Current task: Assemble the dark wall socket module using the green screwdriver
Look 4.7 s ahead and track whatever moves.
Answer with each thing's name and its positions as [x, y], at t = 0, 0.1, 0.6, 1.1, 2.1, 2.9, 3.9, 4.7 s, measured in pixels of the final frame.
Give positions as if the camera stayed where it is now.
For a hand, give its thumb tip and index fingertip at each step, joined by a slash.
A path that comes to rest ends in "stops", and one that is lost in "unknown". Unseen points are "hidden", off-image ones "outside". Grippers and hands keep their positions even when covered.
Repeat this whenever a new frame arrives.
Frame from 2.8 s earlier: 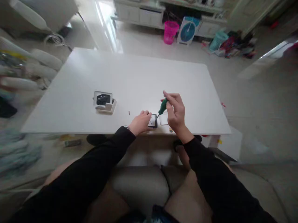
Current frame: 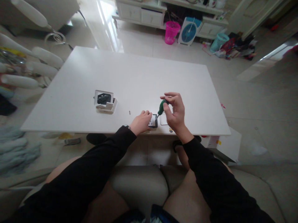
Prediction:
green screwdriver: [162, 108] [161, 108] [162, 109] [162, 108] [160, 109] [162, 109] [170, 100] [172, 100]
left hand: [149, 129]/[152, 118] [149, 129]/[152, 118] [150, 129]/[152, 118] [150, 129]/[152, 119] [150, 129]/[152, 119] [150, 129]/[152, 119] [152, 125]/[156, 111] [131, 113]/[129, 113]
right hand: [164, 103]/[165, 103] [163, 103]/[165, 104] [163, 102]/[168, 104] [161, 104]/[165, 105] [162, 104]/[163, 102] [161, 103]/[164, 102] [172, 99]/[177, 91] [174, 99]/[178, 92]

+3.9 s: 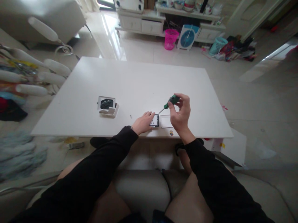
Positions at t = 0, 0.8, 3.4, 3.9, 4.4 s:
green screwdriver: [169, 104] [171, 104] hidden hidden [182, 107]
left hand: [152, 128]/[156, 115] [133, 117]/[131, 117] unknown

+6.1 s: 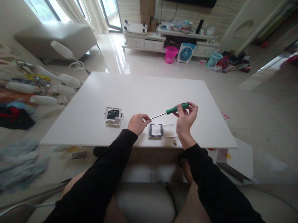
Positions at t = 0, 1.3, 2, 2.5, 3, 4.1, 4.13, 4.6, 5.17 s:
green screwdriver: [171, 111] [170, 111] [170, 113] [165, 117] [166, 119] [164, 120] [164, 120] [157, 122] [158, 121]
left hand: [151, 121]/[150, 122] [149, 119]/[148, 122] [151, 130]/[149, 121] [153, 140]/[153, 125] [154, 140]/[153, 126] [154, 139]/[153, 126] [154, 139]/[153, 126] [155, 141]/[155, 127] [155, 142]/[155, 127]
right hand: [179, 104]/[187, 104] [178, 104]/[188, 104] [173, 107]/[184, 104] [166, 113]/[173, 107] [166, 116]/[172, 110] [161, 119]/[167, 113] [161, 120]/[166, 113] [155, 124]/[155, 116] [156, 124]/[157, 116]

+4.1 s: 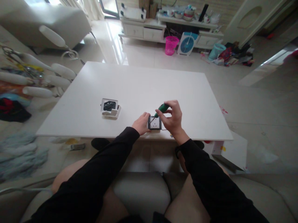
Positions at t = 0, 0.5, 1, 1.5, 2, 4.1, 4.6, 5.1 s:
green screwdriver: [160, 111] [153, 112] [154, 112] [154, 112] [155, 112] [151, 114] stops
right hand: [157, 110]/[163, 104] [152, 115]/[151, 107] [152, 114]/[154, 106] [152, 114]/[154, 106] [152, 114]/[154, 106] [153, 112]/[151, 112] [151, 110]/[155, 110] [152, 110]/[151, 108]

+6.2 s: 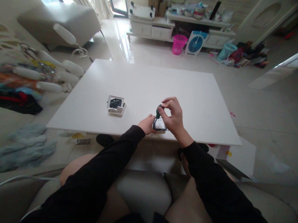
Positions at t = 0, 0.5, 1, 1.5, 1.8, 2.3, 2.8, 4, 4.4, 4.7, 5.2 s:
right hand: [161, 107]/[164, 111] [162, 105]/[166, 109] [161, 106]/[164, 107] [160, 107]/[162, 107] [161, 106]/[163, 109] [162, 106]/[163, 106] [160, 105]/[165, 108] [155, 107]/[161, 108] [157, 106]/[159, 106] [160, 105]/[160, 104] [160, 105]/[165, 108]

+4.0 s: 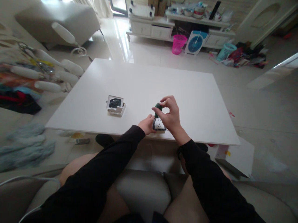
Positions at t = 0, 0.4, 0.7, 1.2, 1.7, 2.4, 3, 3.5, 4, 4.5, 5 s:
green screwdriver: [157, 110] [158, 110] [157, 110] [160, 112] [161, 111] [157, 111] [159, 111] [160, 110] [169, 105] [191, 111] [184, 115]
right hand: [154, 107]/[160, 108] [157, 106]/[159, 106] [160, 105]/[159, 105] [159, 105]/[164, 108] [158, 108]/[164, 108] [158, 109]/[160, 108] [156, 108]/[164, 109] [156, 108]/[165, 107] [172, 104]/[178, 97] [193, 116]/[198, 115] [186, 124]/[187, 119]

